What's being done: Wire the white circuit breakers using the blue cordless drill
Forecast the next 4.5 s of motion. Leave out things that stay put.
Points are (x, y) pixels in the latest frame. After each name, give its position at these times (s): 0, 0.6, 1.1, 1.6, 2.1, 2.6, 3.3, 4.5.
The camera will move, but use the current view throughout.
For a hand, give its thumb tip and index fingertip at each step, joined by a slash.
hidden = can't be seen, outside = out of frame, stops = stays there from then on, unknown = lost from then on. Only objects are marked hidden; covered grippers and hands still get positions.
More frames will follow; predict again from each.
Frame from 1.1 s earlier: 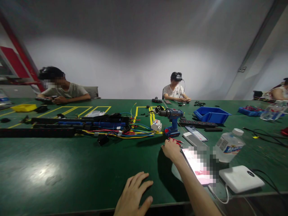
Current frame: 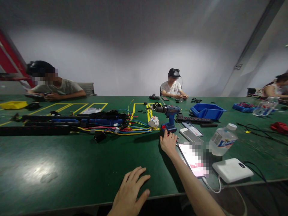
bunch of short red wires: hidden hidden (169, 139) (174, 140) (175, 140) (175, 140) (174, 139) (170, 139)
left hand: (146, 189)/(150, 175) (146, 190)/(151, 176) (146, 189)/(151, 176) (147, 189)/(151, 176) (147, 189)/(151, 176) (147, 190)/(151, 175) (144, 186)/(149, 173) (117, 113)/(118, 112)
right hand: (162, 136)/(166, 129) (163, 132)/(163, 131) (152, 140)/(153, 142) (158, 134)/(159, 136) (161, 133)/(162, 130) (161, 135)/(161, 133) (158, 134)/(158, 133) (148, 137)/(149, 135)

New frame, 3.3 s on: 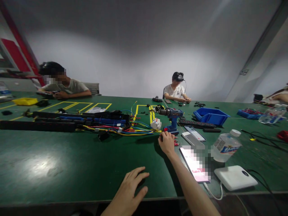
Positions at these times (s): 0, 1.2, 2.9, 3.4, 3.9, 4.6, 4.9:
long black power strip with colored wires: hidden (79, 114) (89, 114) hidden hidden (101, 110) (96, 110)
left hand: (145, 186)/(150, 174) (121, 114)/(122, 112) (126, 115)/(124, 116) unknown
right hand: (160, 137)/(160, 136) (150, 139)/(151, 136) (147, 138)/(147, 137) (147, 138)/(147, 136) (146, 138)/(147, 137) (147, 138)/(147, 137) (138, 134)/(138, 135)

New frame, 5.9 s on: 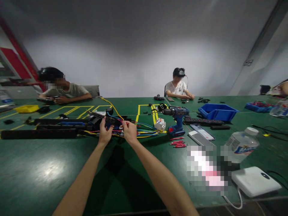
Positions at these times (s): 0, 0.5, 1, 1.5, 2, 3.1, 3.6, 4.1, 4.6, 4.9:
long black power strip with colored wires: (92, 122) (93, 126) (79, 128) (72, 135) (82, 146) (87, 146) (87, 147) (85, 151) (84, 151) (83, 150)
small black wired module: (107, 141) (107, 141) (107, 141) (107, 141) (107, 141) (107, 141) (107, 141) (97, 132) (104, 124) (106, 127)
left hand: (112, 124)/(107, 118) (106, 125)/(113, 123) (108, 124)/(111, 123) (106, 140)/(98, 138) (110, 144)/(100, 143) (117, 148)/(117, 139) (116, 148)/(116, 140) (106, 132)/(98, 125) (111, 127)/(106, 118) (113, 127)/(110, 122)
right hand: (124, 120)/(121, 123) (114, 131)/(112, 130) (125, 134)/(121, 135) (131, 146)/(129, 151) (135, 147)/(133, 152) (146, 143)/(144, 140) (146, 143)/(145, 141) (143, 144)/(144, 144) stops

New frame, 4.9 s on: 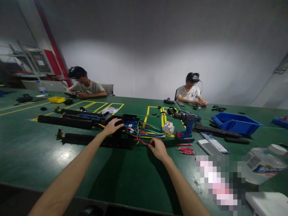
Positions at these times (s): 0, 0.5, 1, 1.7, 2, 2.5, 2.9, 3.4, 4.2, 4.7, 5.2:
long black power strip with colored wires: (97, 141) (98, 141) (102, 137) (103, 136) (101, 136) (99, 136) (99, 137) (101, 137) (101, 138) (102, 137) (99, 137)
left hand: (123, 124)/(121, 119) (118, 143)/(115, 136) (119, 140)/(116, 133) (134, 144)/(133, 139) (133, 142)/(131, 137) (134, 141)/(132, 135) (135, 140)/(135, 135) (144, 144)/(146, 140) (147, 142)/(149, 136) (145, 143)/(149, 140) (146, 143)/(149, 141)
right hand: (150, 145)/(151, 144) (150, 144)/(151, 144) (151, 143)/(151, 142) (147, 136)/(144, 133) (145, 133)/(143, 130) (152, 136)/(150, 135) (151, 143)/(148, 142) (161, 135)/(160, 130) (164, 132)/(166, 126) (165, 132)/(168, 125) (169, 131)/(168, 127)

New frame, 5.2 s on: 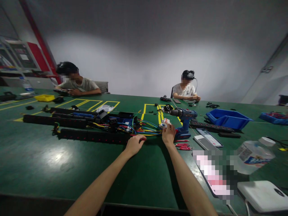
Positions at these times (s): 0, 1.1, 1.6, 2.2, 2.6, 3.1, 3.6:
white circuit breaker: (164, 125) (151, 137) stops
right hand: (166, 128)/(166, 123) (158, 130)/(153, 131) (156, 131)/(152, 132) (154, 132)/(151, 134) (152, 132)/(150, 134) (153, 131)/(152, 134) (153, 130)/(152, 134)

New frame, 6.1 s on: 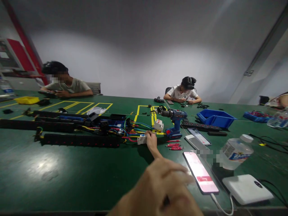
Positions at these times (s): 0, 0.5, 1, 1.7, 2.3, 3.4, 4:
blue cordless drill: (176, 122) (176, 122) (176, 122) (176, 122) (176, 120) (176, 102) (160, 106)
left hand: (191, 204)/(203, 189) (138, 140)/(139, 138) (138, 141)/(139, 137) (139, 140)/(140, 138) (139, 140)/(139, 138) (137, 143)/(140, 136) (137, 143)/(141, 138)
right hand: (147, 131)/(145, 134) (147, 131)/(144, 135) (148, 131)/(144, 135) (145, 131)/(144, 134) (170, 122)/(182, 121) (169, 106)/(175, 96) (157, 111)/(153, 99)

